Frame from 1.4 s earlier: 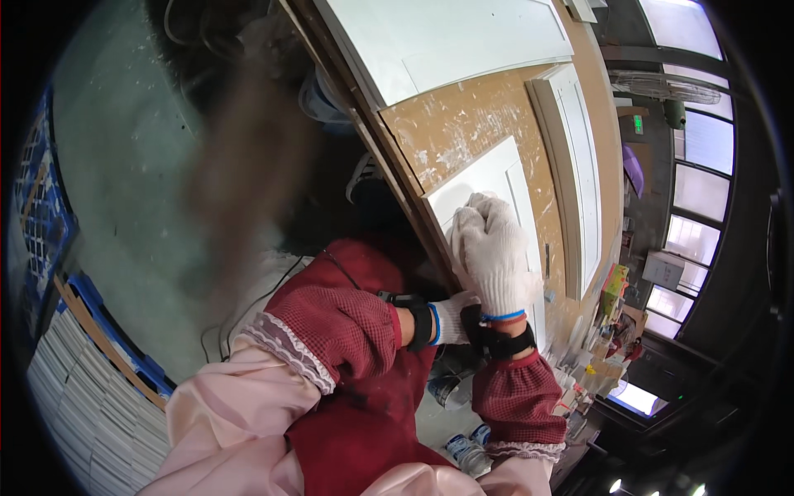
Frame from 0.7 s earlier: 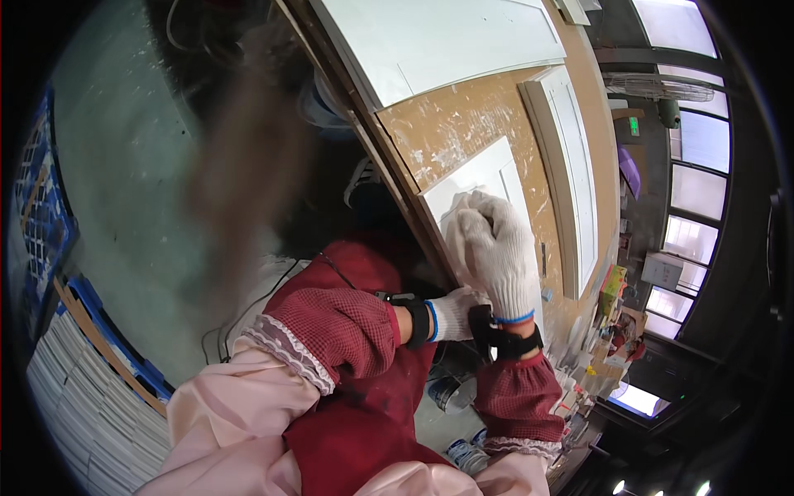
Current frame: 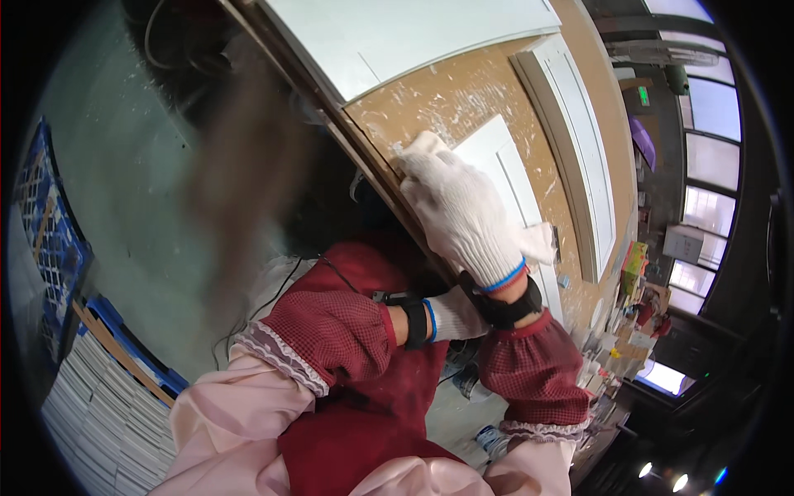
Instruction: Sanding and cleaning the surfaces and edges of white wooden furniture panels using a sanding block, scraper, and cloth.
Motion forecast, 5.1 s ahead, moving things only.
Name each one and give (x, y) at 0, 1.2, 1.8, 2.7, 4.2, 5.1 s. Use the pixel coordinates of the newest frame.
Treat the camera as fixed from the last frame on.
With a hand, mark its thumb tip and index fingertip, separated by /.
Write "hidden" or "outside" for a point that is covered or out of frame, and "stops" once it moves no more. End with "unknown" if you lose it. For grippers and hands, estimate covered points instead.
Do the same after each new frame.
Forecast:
cream wiping cloth: (527, 239) (533, 247) (525, 227) (507, 206) (548, 200) (509, 147)
white wooden panel with two holes: (519, 217) (515, 219) (489, 241) (465, 237) (496, 259) (502, 242)
left hand: (502, 317)/(521, 297) (472, 318)/(491, 305) (491, 317)/(504, 305) (479, 332)/(497, 316) (458, 329)/(495, 312) (451, 296)/(469, 288)
right hand: (413, 189)/(414, 170) (413, 180)/(416, 171) (533, 188)/(530, 184) (499, 146)/(497, 147) (526, 264)/(544, 234) (450, 191)/(446, 185)

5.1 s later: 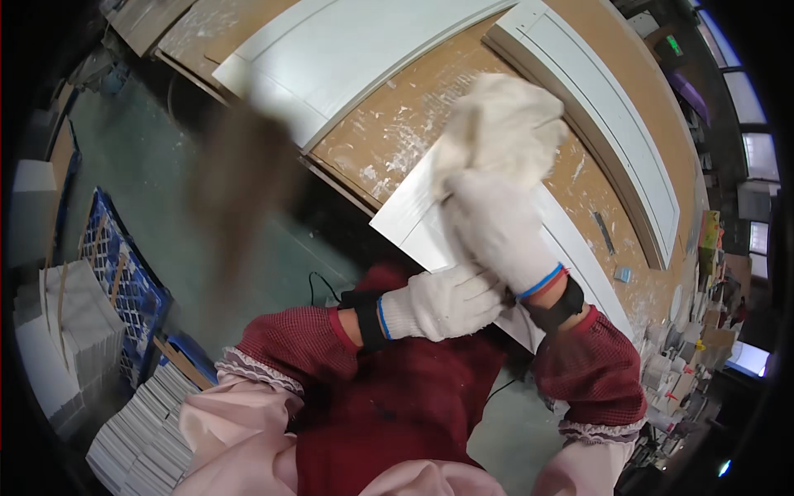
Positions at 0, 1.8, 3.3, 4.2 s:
cream wiping cloth: (502, 134) (513, 158) (528, 136) (479, 124)
white wooden panel with two holes: (527, 242) (520, 254) (512, 246) (533, 240)
left hand: (479, 309)/(497, 298) (489, 308)/(504, 295) (497, 306)/(507, 296) (482, 314)/(502, 304)
right hand: (449, 199)/(448, 193) (436, 235)/(437, 234) (482, 193)/(479, 178) (419, 185)/(427, 176)

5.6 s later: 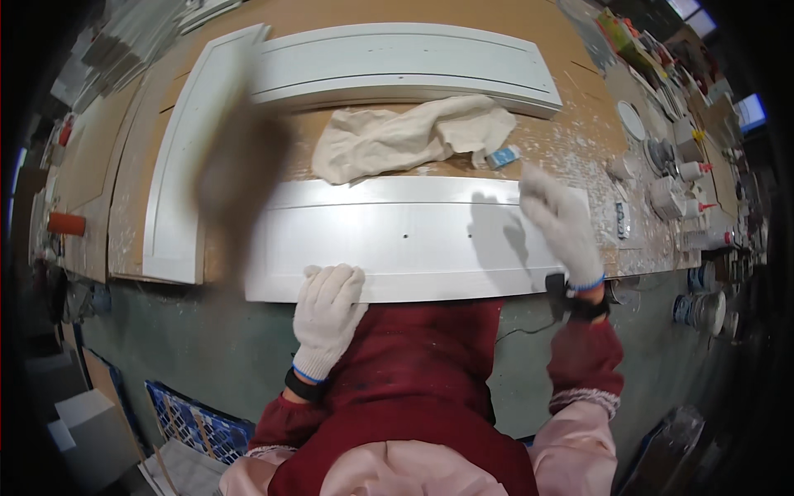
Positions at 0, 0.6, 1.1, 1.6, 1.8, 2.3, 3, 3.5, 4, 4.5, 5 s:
cream wiping cloth: (409, 136) (409, 136) (409, 136) (346, 160) (436, 162) (454, 255) (509, 251) (465, 259) (398, 265) (510, 350) (554, 251)
white wooden panel with two holes: (416, 239) (441, 238) (418, 240) (423, 244) (413, 240) (413, 240) (419, 245) (409, 252) (418, 248) (416, 241) (418, 240)
left hand: (355, 302)/(357, 274) (404, 309)/(420, 267) (388, 313)/(403, 271) (385, 290)/(388, 243) (386, 271)/(379, 207) (480, 307)/(499, 270) (340, 213)/(328, 174) (344, 224)/(332, 182) (344, 217)/(330, 183) (377, 210)/(382, 174) (429, 211)/(412, 177)
right hand: (524, 207)/(523, 174) (504, 306)/(502, 292) (494, 188)/(502, 147) (383, 151)/(379, 145) (505, 164)/(498, 142) (474, 281)/(479, 250) (515, 204)/(514, 194) (474, 205)/(469, 196) (403, 220)/(404, 209) (552, 315)/(549, 299) (566, 204)/(569, 193)

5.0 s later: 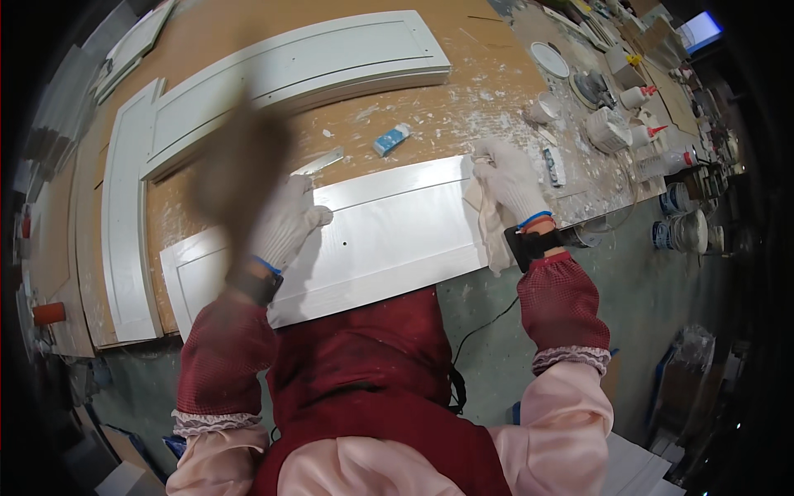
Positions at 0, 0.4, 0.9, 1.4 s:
right hand: (478, 165)/(479, 152) (493, 149)/(497, 142) (482, 155)/(492, 141) (485, 142)/(489, 132)

